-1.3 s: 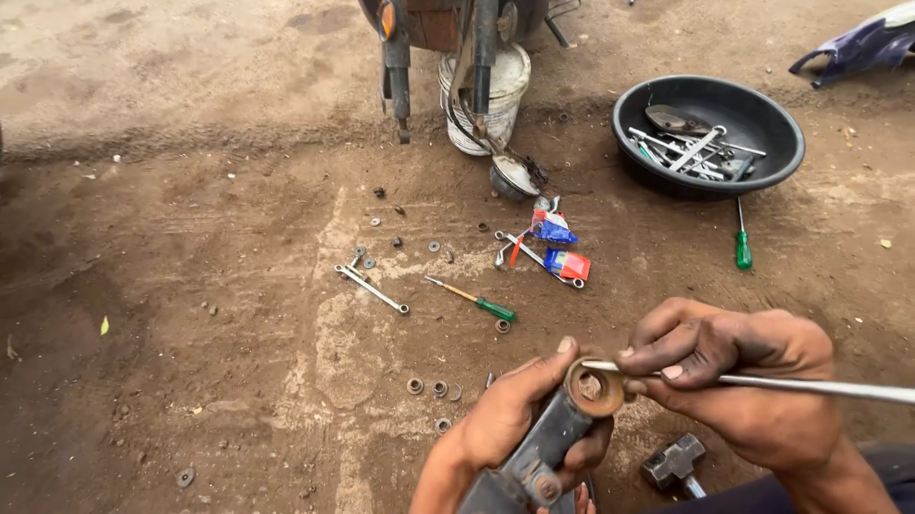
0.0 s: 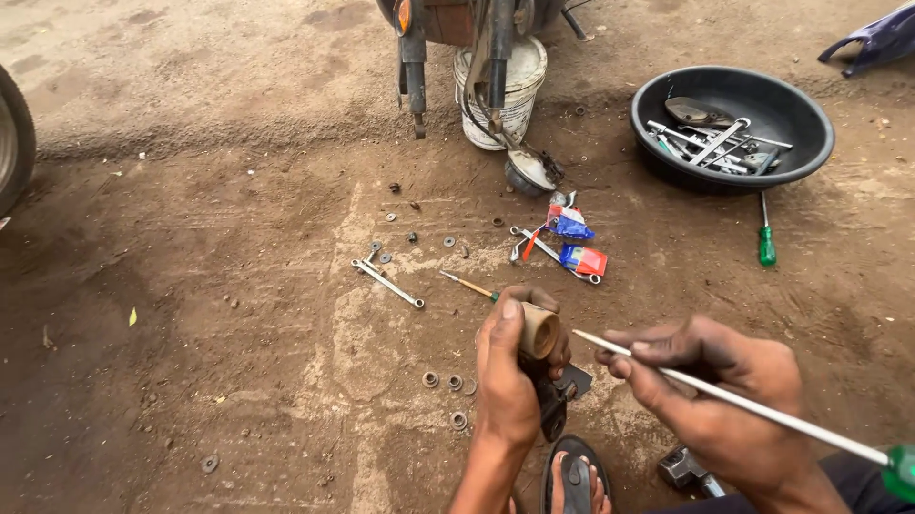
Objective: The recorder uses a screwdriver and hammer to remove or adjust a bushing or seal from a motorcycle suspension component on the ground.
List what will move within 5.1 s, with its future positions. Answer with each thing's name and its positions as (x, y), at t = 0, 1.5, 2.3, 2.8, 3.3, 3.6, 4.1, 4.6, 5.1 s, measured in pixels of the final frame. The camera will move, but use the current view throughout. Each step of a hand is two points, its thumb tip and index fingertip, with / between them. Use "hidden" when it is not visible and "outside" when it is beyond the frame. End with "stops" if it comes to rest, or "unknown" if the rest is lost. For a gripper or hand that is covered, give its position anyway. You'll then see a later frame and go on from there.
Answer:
metal suspension link arm with rusty bushing eye: (545, 371) (547, 376) (538, 368) (556, 364) (578, 429) (571, 437) (561, 426) (565, 438) (570, 439)
long screwdriver with green handle: (765, 411) (744, 460) (729, 464) (721, 455) (789, 434) (766, 454) (728, 457) (769, 401) (778, 381)
left hand: (512, 302)/(552, 305) (522, 343)/(553, 335) (505, 333)/(547, 335) (527, 324)/(565, 325) (551, 299)/(599, 344) (555, 304)/(598, 354) (537, 299)/(586, 335) (562, 309)/(605, 378) (568, 312)/(609, 370)
right hand: (636, 369)/(646, 364) (597, 396)/(618, 410) (576, 406)/(594, 421) (612, 369)/(630, 383) (635, 377)/(652, 386) (620, 412)/(626, 404) (609, 380)/(628, 377) (631, 381)/(648, 376) (636, 379)/(659, 376)

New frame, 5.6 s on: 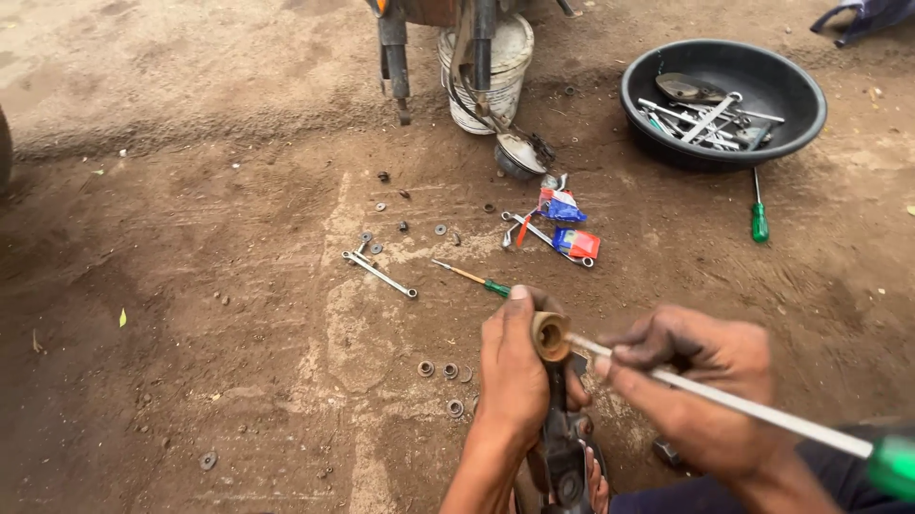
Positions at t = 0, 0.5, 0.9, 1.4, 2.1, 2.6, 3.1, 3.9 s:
metal suspension link arm with rusty bushing eye: (558, 411) (563, 405) (562, 422) (559, 428) (567, 436) (557, 433) stops
long screwdriver with green handle: hidden hidden hidden hidden hidden (728, 411) (721, 385) (710, 408)
left hand: (517, 289)/(564, 324) (502, 294)/(548, 312) (530, 289)/(577, 325) (539, 294)/(582, 338) (555, 304)/(593, 347) stops
right hand: (608, 365)/(630, 373) (600, 364)/(623, 377) (627, 363)/(650, 365) (626, 407)/(655, 401) (640, 410)/(666, 402) (647, 398)/(688, 399) (647, 403)/(677, 396) (644, 396)/(676, 394)

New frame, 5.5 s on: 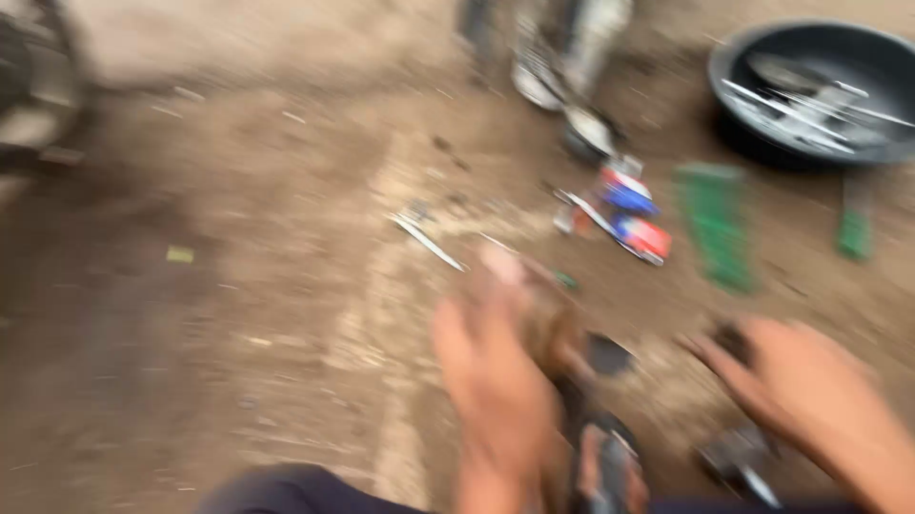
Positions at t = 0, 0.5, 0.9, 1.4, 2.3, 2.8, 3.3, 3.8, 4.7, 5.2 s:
metal suspension link arm with rusty bushing eye: (560, 364) (531, 381) (569, 334) hidden hidden (552, 413) (649, 389) (657, 374) (641, 350) (639, 350)
long screwdriver with green handle: (719, 264) (897, 450) stops
piece of black sandpaper with tan backing: (610, 354) (628, 354) (623, 357) (744, 390) (741, 359) (779, 335) (829, 361) (823, 338) (837, 479) (788, 462)
torn-off scrap of black sandpaper: hidden hidden hidden hidden (630, 304) (578, 343) hidden hidden hidden hidden
left hand: (499, 274)/(522, 280) (515, 310)/(519, 331) (587, 330)/(568, 319) (645, 308)/(626, 311) (644, 291)/(638, 294) (572, 310)/(556, 324) (648, 274)/(661, 297) (672, 283)/(678, 280) (559, 261)/(623, 265) (560, 258)/(622, 266)
right hand: (688, 337)/(710, 342) (642, 346)/(638, 319) (607, 337)/(609, 315) (656, 327)/(679, 328) (671, 321)/(671, 308) (696, 284)/(679, 270) (713, 309)/(695, 290) (707, 314)/(692, 290) (700, 354)/(703, 332) (674, 370)/(686, 325)

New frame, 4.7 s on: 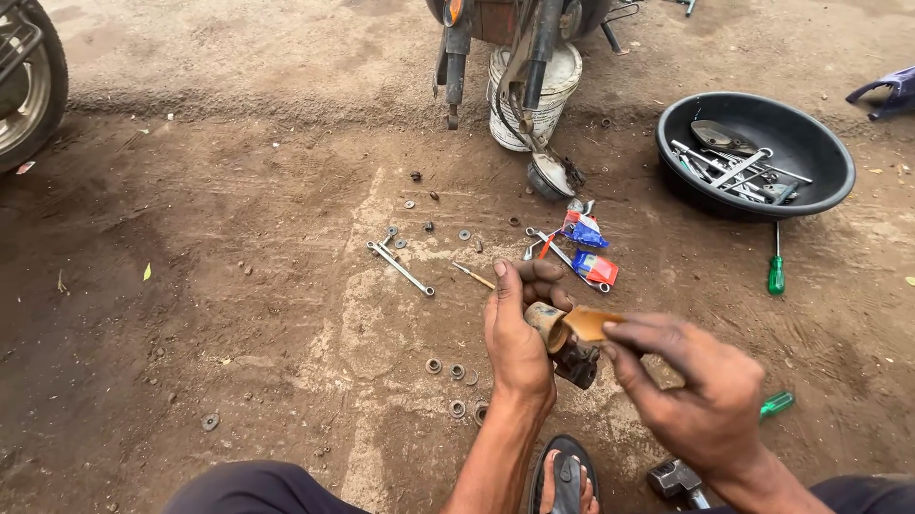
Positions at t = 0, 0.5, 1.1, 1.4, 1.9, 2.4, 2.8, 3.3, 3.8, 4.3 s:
metal suspension link arm with rusty bushing eye: (563, 347) (562, 347) (571, 356) (568, 357) (573, 361) (567, 340) (578, 375) (552, 376) (558, 403) (567, 377)
piece of black sandpaper with tan backing: (592, 324) (582, 337) (593, 334) (590, 339) (588, 336) (594, 331) (591, 345) (567, 354) (574, 365) (582, 360)
left hand: (495, 266)/(550, 274) (496, 264)/(550, 274) (517, 264)/(573, 286) (513, 265)/(566, 286) (512, 265)/(568, 287) (519, 271)/(574, 291) (537, 272)/(584, 304) (542, 269)/(572, 301) (552, 286)/(572, 317) (550, 287)/(588, 352)
right hand: (608, 346)/(610, 328) (588, 363)/(598, 323) (593, 361)/(579, 339) (585, 370)/(588, 342) (587, 362)/(599, 351) (584, 356)/(587, 332) (605, 380)/(578, 348) (579, 377)/(567, 356) (592, 378)/(570, 367) (604, 369)/(580, 343)

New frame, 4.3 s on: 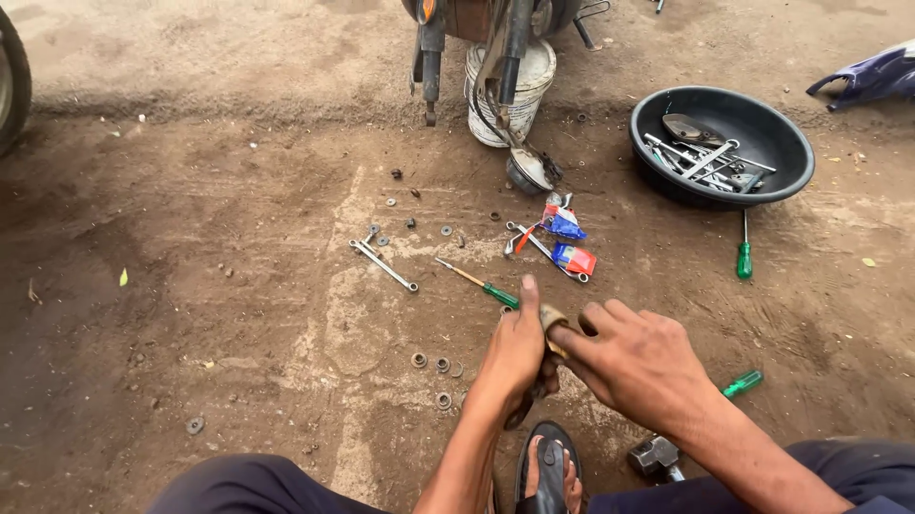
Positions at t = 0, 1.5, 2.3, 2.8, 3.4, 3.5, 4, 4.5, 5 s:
metal suspension link arm with rusty bushing eye: (543, 360) (536, 350) (502, 334) (498, 322) (482, 294) (494, 310) (495, 320) (489, 333) (477, 334)
piece of black sandpaper with tan backing: (556, 343) (548, 321) (541, 334) (535, 320) (507, 292) (507, 301) (515, 310) (503, 317) (568, 294)
left hand: (524, 274)/(563, 336) (531, 302)/(535, 366) (499, 317)/(520, 341) (489, 301)/(509, 340) (480, 284)/(489, 321) (487, 286)/(488, 328) (483, 293)/(504, 326) (479, 289)/(502, 325) (446, 286)/(487, 308)
right hand: (577, 350)/(554, 326) (543, 337)/(539, 351) (532, 338)/(525, 352) (528, 322)/(513, 309) (503, 309)/(504, 318) (516, 315)/(513, 313) (513, 323)/(508, 324) (503, 329)/(504, 350) (575, 298)/(553, 268)

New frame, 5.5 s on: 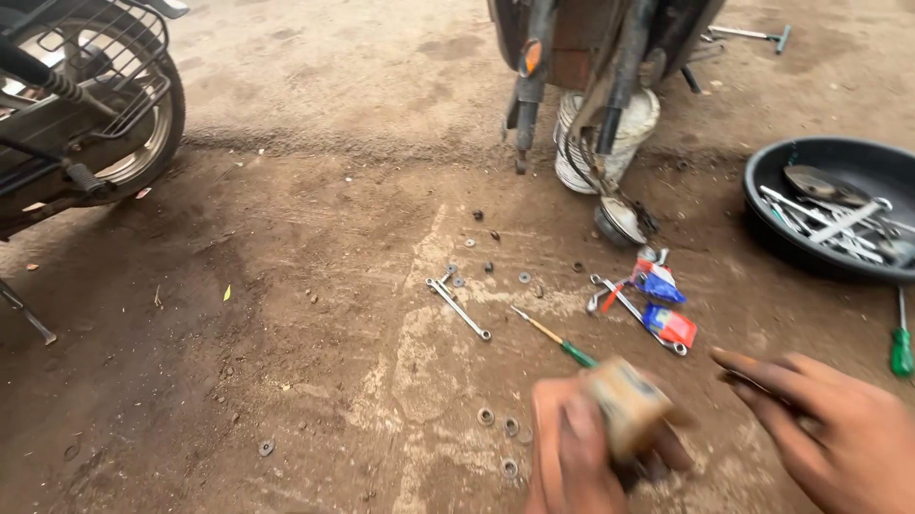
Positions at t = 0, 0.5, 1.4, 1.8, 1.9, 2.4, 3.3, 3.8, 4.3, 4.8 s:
metal suspension link arm with rusty bushing eye: (629, 421) (609, 398) (625, 418) (628, 404) (628, 401) (650, 409) (659, 421) (648, 416) (655, 426) (636, 433)
piece of black sandpaper with tan backing: (751, 383) (767, 407) (703, 386) (695, 390) (692, 394) (692, 412) (685, 419) (684, 410) (677, 426) hidden
left hand: (569, 391)/(656, 403) (572, 359)/(647, 382) (686, 393)/(673, 395) (675, 399)/(673, 416) (670, 403)/(670, 414) (681, 429)/(670, 436) (683, 444)/(666, 448) (675, 458)/(656, 452) (674, 476)/(652, 466) (654, 461)/(640, 464)
right hand: (747, 397)/(721, 356) (748, 410)/(763, 388) (746, 399)/(694, 400) (709, 427)/(696, 395) (709, 434)/(703, 397) (686, 446)/(693, 417) (681, 446)/(684, 421) (674, 457)/(672, 410) (670, 440)/(651, 453) (650, 455)/(635, 454)

